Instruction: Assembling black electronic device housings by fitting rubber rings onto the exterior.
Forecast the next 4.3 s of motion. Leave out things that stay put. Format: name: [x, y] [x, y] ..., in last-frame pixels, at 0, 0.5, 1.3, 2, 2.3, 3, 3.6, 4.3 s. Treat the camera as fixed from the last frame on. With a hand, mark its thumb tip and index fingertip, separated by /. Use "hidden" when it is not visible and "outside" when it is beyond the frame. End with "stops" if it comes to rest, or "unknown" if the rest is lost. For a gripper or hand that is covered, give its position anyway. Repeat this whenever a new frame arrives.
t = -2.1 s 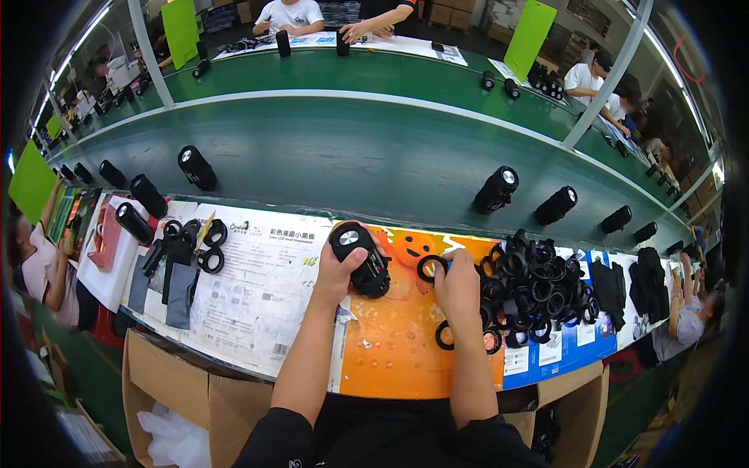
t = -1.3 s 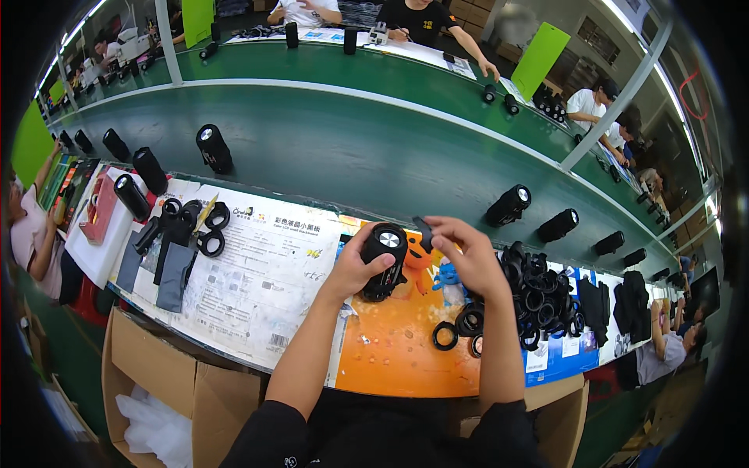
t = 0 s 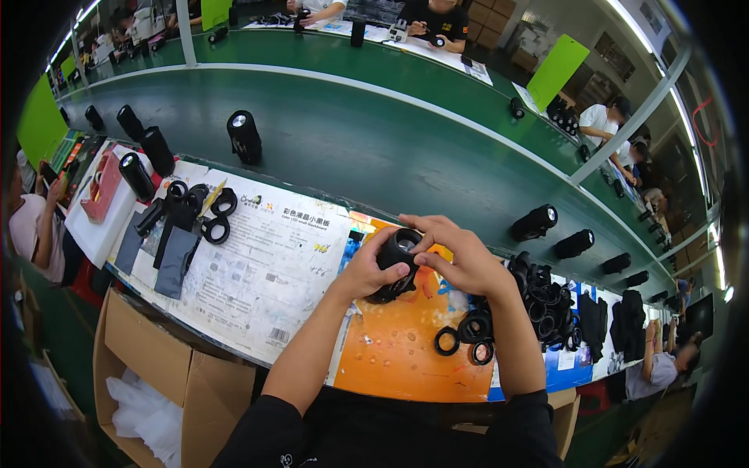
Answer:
black cylindrical speaker housing: [393, 266] [394, 261] [404, 261] [390, 257] [378, 230] [409, 226] [461, 176] [509, 180]
black cylindrical speaker housing: [243, 137] [243, 137] [243, 137] [243, 137] [243, 137] [243, 137] [319, 144] [445, 227]
black rubber ring: [406, 241] [405, 236] [398, 230] [393, 225] [364, 198] [395, 195] [474, 162] [520, 170]
left hand: [411, 268]/[405, 232] [410, 270]/[404, 226] [419, 282]/[408, 247] [384, 236]/[395, 220] [335, 213]/[369, 206] [370, 230]/[381, 209] [319, 153]/[290, 128] [375, 218]/[381, 214]
right hand: [421, 259]/[418, 250] [424, 262]/[393, 248] [372, 226]/[368, 238] [411, 191]/[395, 187] [401, 253]/[397, 235] [420, 250]/[402, 250] [446, 185]/[451, 158] [392, 267]/[416, 238]

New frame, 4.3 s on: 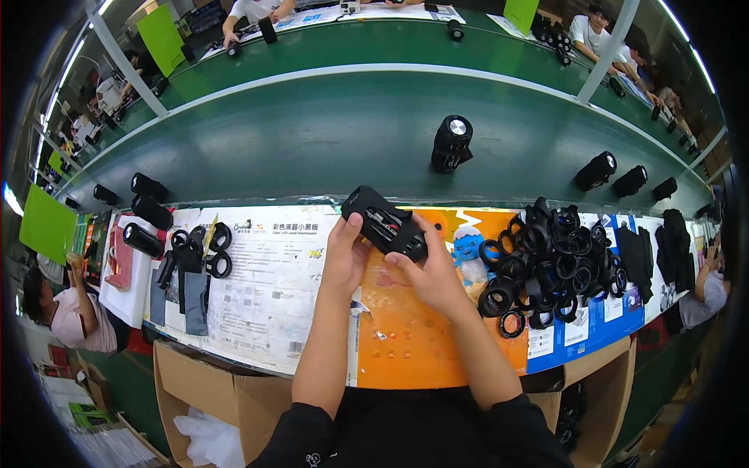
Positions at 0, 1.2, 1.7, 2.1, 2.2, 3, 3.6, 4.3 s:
black cylindrical speaker housing: [385, 225] [340, 237] [339, 235] [338, 235] [338, 236] [368, 248] [351, 264] [348, 275]
black rubber ring: hidden hidden hidden hidden hidden [470, 253] [449, 252] [400, 227]
left hand: [355, 211]/[366, 202] [342, 237]/[363, 206] [362, 244]/[371, 211] [371, 245]/[378, 215] [371, 245]/[377, 216] [386, 235]/[387, 220] [383, 230]/[392, 215] [422, 263]/[409, 224]
right hand: [389, 255]/[413, 216] [380, 281]/[389, 236] [384, 283]/[391, 236] [383, 281]/[395, 231] [382, 281]/[394, 233] [454, 254]/[460, 245] [443, 262]/[456, 254] [417, 225]/[418, 222]

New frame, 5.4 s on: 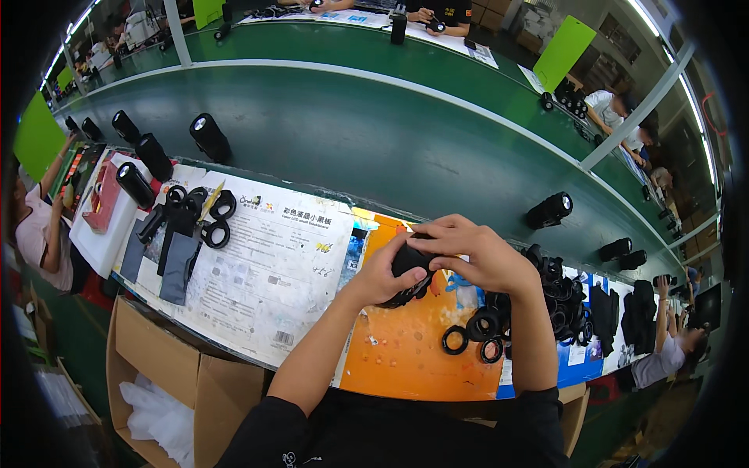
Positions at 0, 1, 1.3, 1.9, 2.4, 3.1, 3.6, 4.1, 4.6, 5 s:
black cylindrical speaker housing: [406, 274] [409, 277] [416, 271] [368, 230] [480, 178] [532, 197] stops
black cylindrical speaker housing: [209, 137] [209, 137] [209, 137] [209, 137] [209, 137] [395, 193] [444, 236] [422, 249] [377, 247] [380, 246]
black rubber ring: [419, 246] hidden hidden [343, 204] [491, 170] [546, 187] stops
left hand: [425, 272]/[419, 237] [437, 283]/[429, 254] [434, 281]/[426, 249] [320, 214]/[354, 190] [265, 163]/[230, 153] [337, 170]/[324, 163] [338, 210]/[366, 202] [364, 237]/[373, 209] [349, 234]/[355, 202] [348, 251]/[368, 214]
right hand: [434, 264]/[413, 239] [375, 223]/[378, 235] [402, 200]/[395, 212] [399, 238]/[389, 228] [468, 178]/[490, 155] [401, 258]/[426, 215] [382, 269]/[395, 235] [371, 283]/[385, 247] [357, 292]/[383, 248] [360, 296]/[380, 252]

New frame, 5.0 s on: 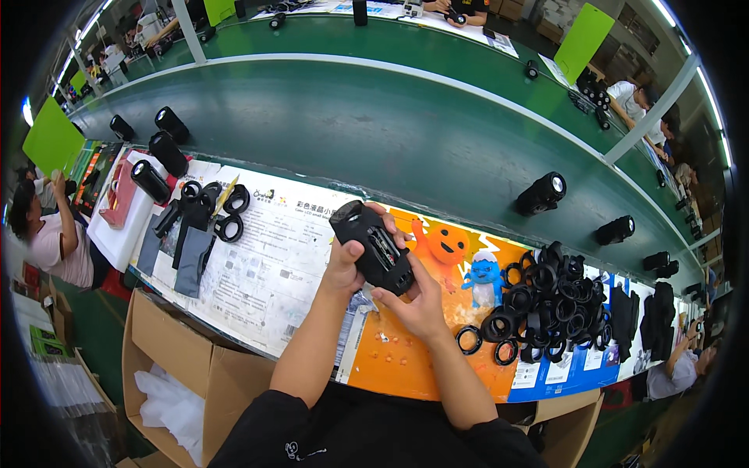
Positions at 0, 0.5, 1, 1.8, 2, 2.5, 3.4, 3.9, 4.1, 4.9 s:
black cylindrical speaker housing: [372, 247] [381, 252] [384, 252] [394, 247] [393, 250] [391, 253] [402, 262] [401, 264] [402, 264] [409, 271]
black rubber ring: [468, 339] [468, 339] [468, 339] [468, 339] [467, 340] [440, 284] [422, 230] [420, 233] [417, 235] hidden
left hand: [357, 247]/[380, 209] [368, 258]/[389, 220] [372, 252]/[393, 220] [385, 216]/[387, 210] [388, 220]/[392, 209] [398, 227]/[400, 216] [426, 264]/[413, 226] [423, 258]/[417, 223] [422, 261]/[417, 225] [430, 270]/[421, 239]
right hand: [372, 293]/[394, 248] [376, 296]/[397, 249] [379, 295]/[397, 250] [472, 321]/[463, 304] [473, 328]/[467, 316] [445, 301]/[448, 283] [430, 226]/[430, 228] [426, 246]/[419, 228] [427, 254]/[405, 227] [359, 219]/[373, 236]

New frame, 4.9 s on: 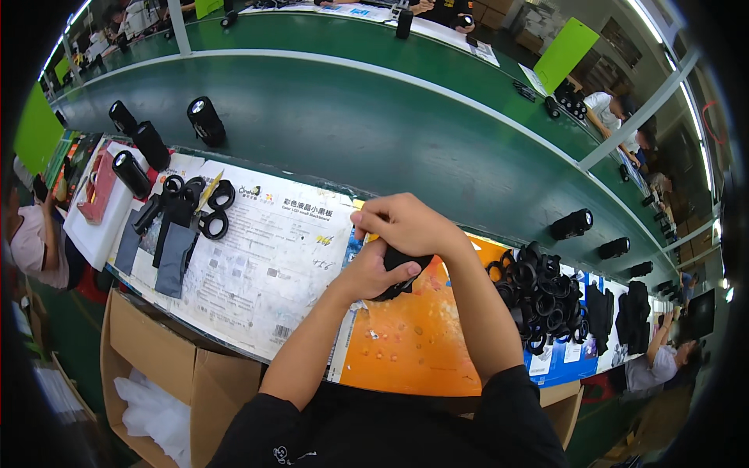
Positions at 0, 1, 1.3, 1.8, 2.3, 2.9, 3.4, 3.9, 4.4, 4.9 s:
black cylindrical speaker housing: [400, 267] [400, 258] [403, 258] [352, 225] [400, 174] [530, 210] stops
black cylindrical speaker housing: [206, 122] [206, 122] [206, 122] [206, 122] [206, 122] [206, 122] [260, 126] [401, 221] [401, 243] [377, 242]
black rubber ring: hidden hidden [416, 234] [328, 197] [422, 164] [545, 201] stops
left hand: [420, 266]/[407, 237] [425, 266]/[411, 234] [423, 260]/[409, 229] [310, 201]/[356, 191] [388, 220]/[404, 214] [321, 178]/[313, 164] [272, 123]/[242, 111] [369, 184]/[352, 183] [363, 213]/[375, 203] [340, 214]/[353, 199]
right hand: [352, 216]/[364, 233] [376, 222]/[378, 226] [413, 179]/[402, 185] [392, 241]/[380, 226] [419, 177]/[416, 142] [425, 221]/[421, 208] [391, 259]/[388, 245] [380, 259]/[418, 215] [390, 264]/[394, 239] [367, 281]/[387, 243]

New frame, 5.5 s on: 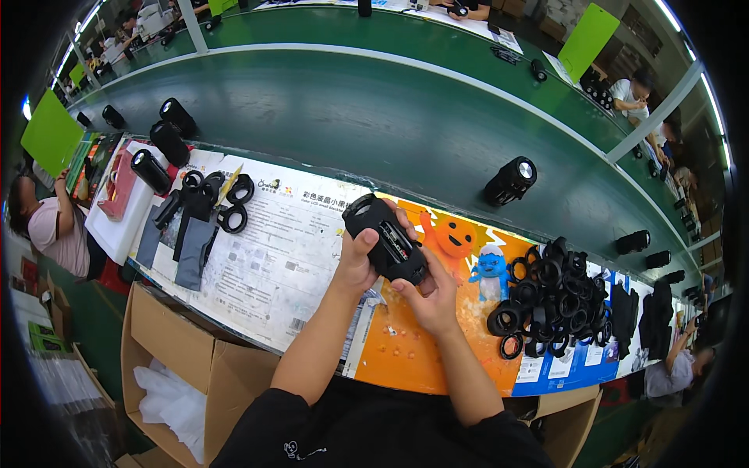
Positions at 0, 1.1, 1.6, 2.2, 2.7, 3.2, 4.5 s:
black cylindrical speaker housing: [385, 240] [422, 252] [408, 249] [407, 256] [402, 260] [402, 263] [407, 264]
black rubber ring: hidden [533, 249] [481, 243] [454, 223] [428, 229] [428, 227] hidden
left hand: [372, 232]/[392, 205] [411, 240]/[406, 215] [409, 230]/[406, 197] [418, 240]/[414, 213] [432, 261]/[421, 218] [430, 261]/[422, 218] [439, 265]/[427, 226]
right hand: [393, 283]/[412, 244] [534, 249]/[526, 238] [486, 252]/[493, 240] [462, 237]/[459, 229] [443, 239]/[443, 231] [441, 249]/[416, 224] [397, 187]/[390, 197]

